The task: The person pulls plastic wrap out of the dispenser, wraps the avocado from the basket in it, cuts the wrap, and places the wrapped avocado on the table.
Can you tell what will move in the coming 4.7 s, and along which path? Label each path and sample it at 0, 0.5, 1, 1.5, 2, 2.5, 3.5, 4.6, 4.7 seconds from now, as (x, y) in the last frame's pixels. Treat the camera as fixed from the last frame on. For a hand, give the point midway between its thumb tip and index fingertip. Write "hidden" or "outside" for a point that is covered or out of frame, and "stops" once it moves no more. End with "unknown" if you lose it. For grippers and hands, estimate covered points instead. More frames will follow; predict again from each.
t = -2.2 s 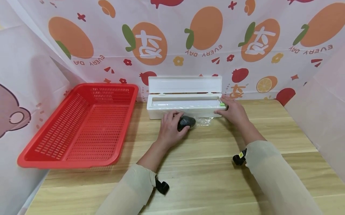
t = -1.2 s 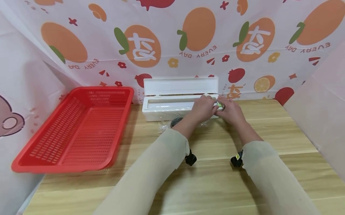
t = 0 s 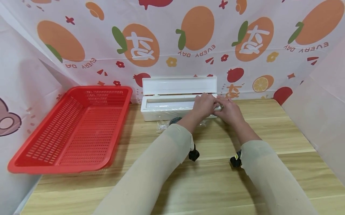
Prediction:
left hand: (208, 107) (206, 107) (206, 106) (198, 107) (191, 107) (182, 108) (172, 108) (144, 111) (141, 111)

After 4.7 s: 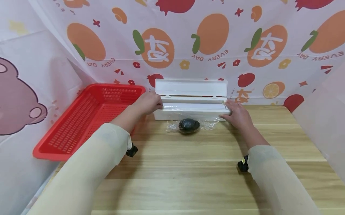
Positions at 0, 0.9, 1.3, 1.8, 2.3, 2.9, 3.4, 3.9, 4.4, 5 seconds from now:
dark avocado: (189, 125) (189, 125) (189, 125) (189, 132) (189, 133) (186, 131) (186, 129) (187, 129) (185, 128) (183, 128)
sheet of clear plastic wrap: (191, 125) (191, 125) (191, 125) (196, 130) (199, 131) (190, 128) (190, 127) (193, 127) (190, 127) (188, 128)
left hand: (154, 110) (148, 109) (166, 111) (179, 125) (178, 130) (178, 128) (177, 126) stops
right hand: (214, 109) (214, 109) (213, 109) (210, 117) (206, 130) (182, 129) (186, 129) (187, 127) (187, 129) (183, 132)

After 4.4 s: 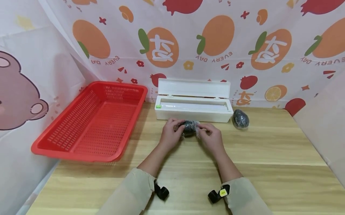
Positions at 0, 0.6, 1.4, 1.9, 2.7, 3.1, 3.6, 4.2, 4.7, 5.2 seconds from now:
dark avocado: (189, 128) (187, 128) (189, 131) (191, 131) (192, 134) stops
sheet of clear plastic wrap: (192, 128) (190, 129) (190, 131) (191, 133) stops
left hand: (176, 124) (179, 124) (182, 124) (183, 123) (184, 127) (184, 128) (183, 126) (186, 127) (183, 126) (183, 125)

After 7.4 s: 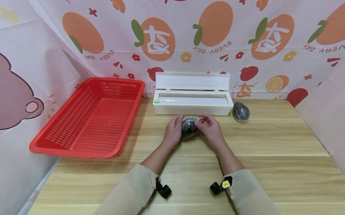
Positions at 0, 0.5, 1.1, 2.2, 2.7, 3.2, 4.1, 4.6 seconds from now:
dark avocado: (189, 127) (189, 124) (185, 122) (189, 124) (189, 125) (188, 124) (189, 120) (187, 118)
sheet of clear plastic wrap: (190, 127) (190, 124) (188, 122) (190, 124) (191, 125) (190, 124) (190, 122) (189, 120)
left hand: (174, 116) (183, 120) (178, 115) (184, 120) (183, 119) (183, 121) (176, 120) (175, 119)

